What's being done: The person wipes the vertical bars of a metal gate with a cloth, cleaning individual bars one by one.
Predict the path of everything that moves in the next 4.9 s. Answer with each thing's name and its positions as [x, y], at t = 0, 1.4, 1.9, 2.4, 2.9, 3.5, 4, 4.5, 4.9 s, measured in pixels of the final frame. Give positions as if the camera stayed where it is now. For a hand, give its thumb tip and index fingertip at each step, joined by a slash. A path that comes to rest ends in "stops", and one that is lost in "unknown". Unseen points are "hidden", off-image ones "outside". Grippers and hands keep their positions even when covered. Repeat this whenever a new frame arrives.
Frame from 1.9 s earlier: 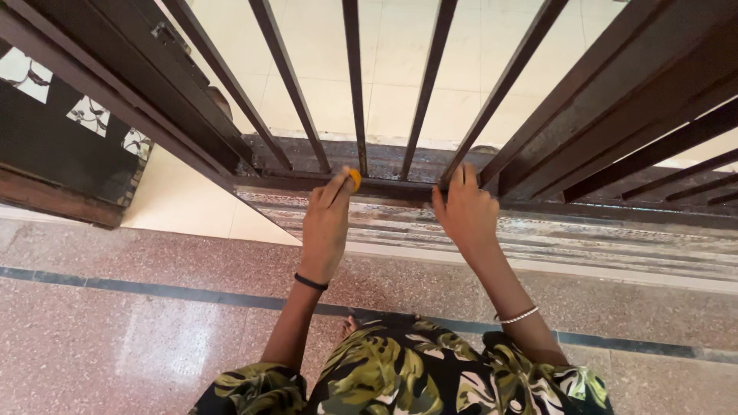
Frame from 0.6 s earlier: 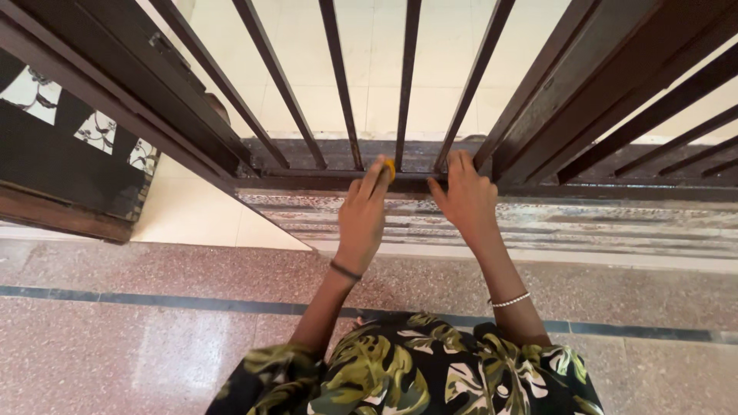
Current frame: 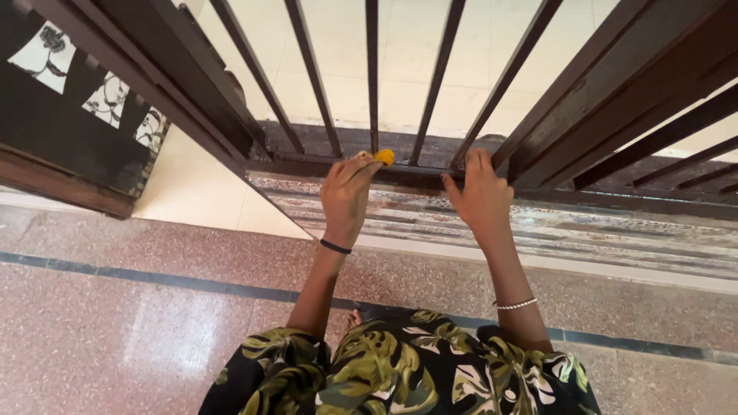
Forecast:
yellow cleaning cloth: [382, 158] [247, 136] [270, 126] [303, 135] [313, 111] [326, 142] [358, 108] [361, 139] [395, 118]
left hand: [375, 163]/[377, 159] [242, 141]/[230, 137] [273, 136]/[255, 111] [297, 140]/[280, 125] [322, 117]/[303, 109] [335, 144]/[316, 136] [367, 113]/[346, 108] [366, 143]/[350, 152] [392, 128]/[378, 124]
right hand: [444, 177]/[471, 160] [439, 176]/[466, 160] [436, 172]/[464, 158] [439, 170]/[465, 161] [437, 170]/[462, 163] [437, 169]/[463, 157] [435, 173]/[456, 156] stops

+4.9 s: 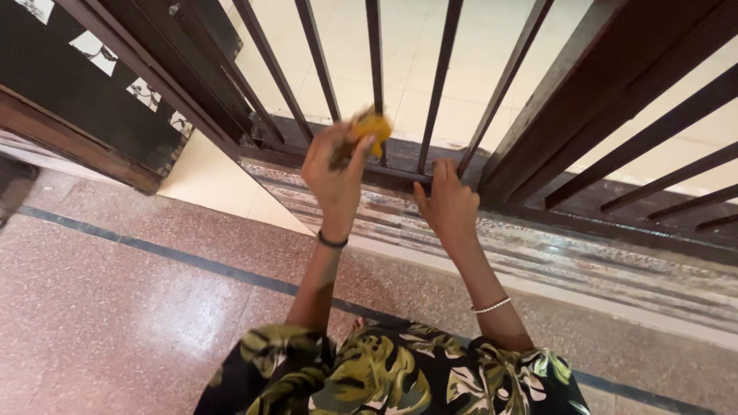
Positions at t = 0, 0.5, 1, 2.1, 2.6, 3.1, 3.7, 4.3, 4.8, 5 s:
yellow cleaning cloth: [370, 129] [383, 158] [421, 149] [444, 147] [422, 180] [403, 166] [359, 137] [293, 106] [308, 124] [310, 151]
left hand: [367, 138]/[354, 132] [384, 169]/[377, 163] [419, 161]/[413, 142] [432, 168]/[434, 151] [410, 184]/[407, 168] [398, 174]/[392, 156] [357, 148]/[348, 139] [304, 118]/[290, 101] [312, 139]/[297, 130] [316, 156]/[304, 149]
right hand: [415, 183]/[438, 167] [415, 185]/[438, 168] [410, 191]/[437, 163] [474, 197]/[458, 207] [432, 215]/[432, 209] [414, 185]/[457, 143] [423, 179]/[434, 166] [417, 173]/[425, 165] stops

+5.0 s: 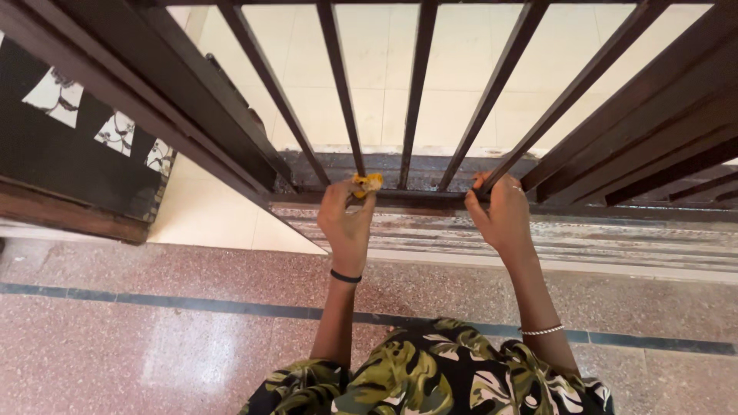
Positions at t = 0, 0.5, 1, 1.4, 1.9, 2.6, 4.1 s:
yellow cleaning cloth: [366, 184] [318, 159] [341, 179] [369, 163] [408, 156] [465, 156] [493, 201]
left hand: [371, 188]/[359, 183] [324, 165]/[302, 147] [351, 185]/[326, 163] [378, 171]/[352, 153] [408, 172]/[394, 152] [468, 168]/[456, 141] [477, 208]/[490, 187]
right hand: [470, 193]/[481, 184] [473, 194]/[485, 186] [469, 194]/[482, 183] [473, 194]/[484, 185] [472, 194]/[485, 182] [470, 193]/[487, 180] [502, 210]/[516, 181]

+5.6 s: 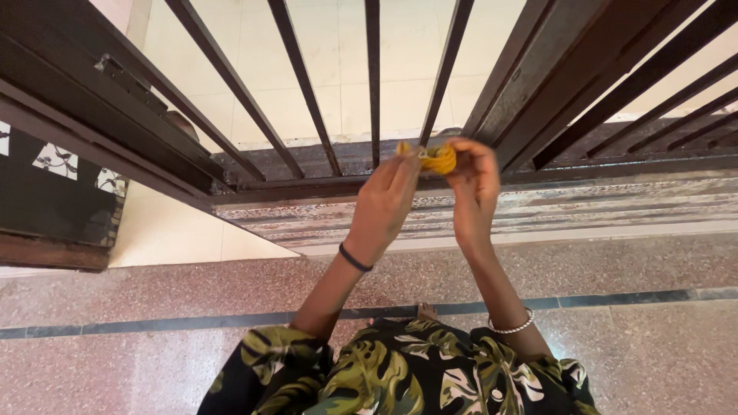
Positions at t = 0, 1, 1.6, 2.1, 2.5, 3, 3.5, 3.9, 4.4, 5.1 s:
yellow cleaning cloth: [430, 158] [424, 169] [397, 163] [363, 146] [367, 165] [323, 146] [282, 137] [286, 174] [234, 163] [189, 170]
left hand: [419, 175]/[417, 158] [412, 177]/[419, 158] [400, 169]/[392, 160] [365, 163]/[357, 151] [365, 177]/[356, 170] [314, 158]/[317, 152] [292, 150]/[287, 140] [302, 180]/[286, 166] [251, 162]/[224, 163] [201, 164]/[174, 167]
right hand: [453, 170]/[457, 147] [434, 173]/[435, 163] [410, 169]/[408, 163] [380, 166]/[386, 162] [383, 181]/[384, 175] [393, 173]/[394, 150] [407, 181]/[412, 160] [433, 156]/[445, 137] [407, 145]/[398, 139] [398, 143]/[395, 142]

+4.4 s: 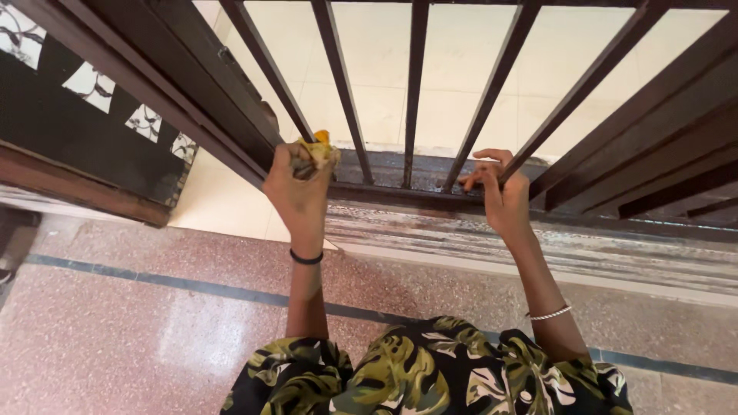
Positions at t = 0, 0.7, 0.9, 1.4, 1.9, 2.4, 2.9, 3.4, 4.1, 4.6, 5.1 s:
yellow cleaning cloth: [318, 151] [277, 150] [288, 156] [309, 146] [334, 174] [371, 170] [417, 146] [441, 147] [475, 205] [514, 176] [488, 204]
left hand: [333, 152]/[309, 149] [288, 146]/[265, 145] [295, 159]/[277, 152] [318, 158]/[305, 137] [342, 170]/[329, 150] [372, 172]/[356, 156] [407, 158]/[396, 137] [443, 154]/[431, 131] [467, 209]/[472, 168] [487, 173]/[510, 153] [466, 200]/[485, 183]
right hand: [485, 162]/[474, 155] [472, 158]/[468, 157] [474, 157]/[470, 158] [477, 155]/[469, 159] [470, 179]/[482, 163] [462, 190]/[482, 163] [463, 193]/[480, 161] [462, 197]/[480, 162] [496, 211]/[492, 195] [503, 191]/[512, 176] [519, 199]/[509, 183]

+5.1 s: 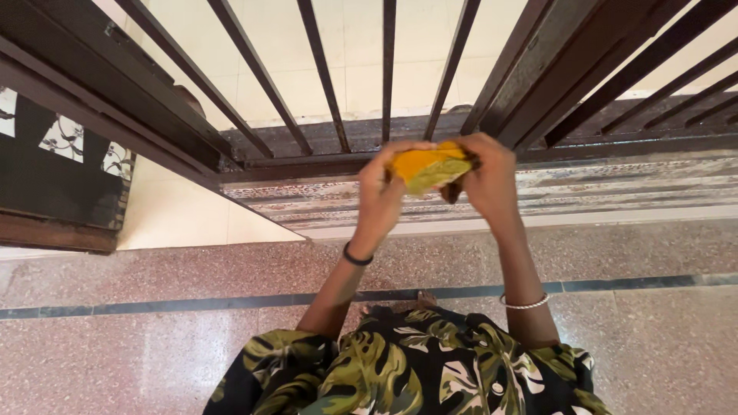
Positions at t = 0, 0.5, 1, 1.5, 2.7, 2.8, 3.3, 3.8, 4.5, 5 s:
yellow cleaning cloth: [430, 167] [467, 157] [433, 133] [436, 127] [402, 148] [400, 141] [364, 138] [316, 125] [231, 141] [256, 173]
left hand: [407, 167]/[421, 146] [442, 168]/[459, 151] [416, 142]/[427, 124] [436, 149]/[437, 126] [398, 154]/[393, 132] [395, 156]/[391, 134] [363, 148]/[352, 143] [322, 143]/[306, 127] [245, 151]/[214, 132] [246, 172]/[231, 154]
right hand: [460, 156]/[447, 142] [471, 150]/[476, 132] [453, 175]/[472, 161] [449, 132]/[451, 110] [417, 151]/[418, 132] [415, 152]/[419, 136] [381, 142]/[383, 138] [422, 140]/[421, 136] [414, 163]/[439, 122] [412, 165]/[438, 122]

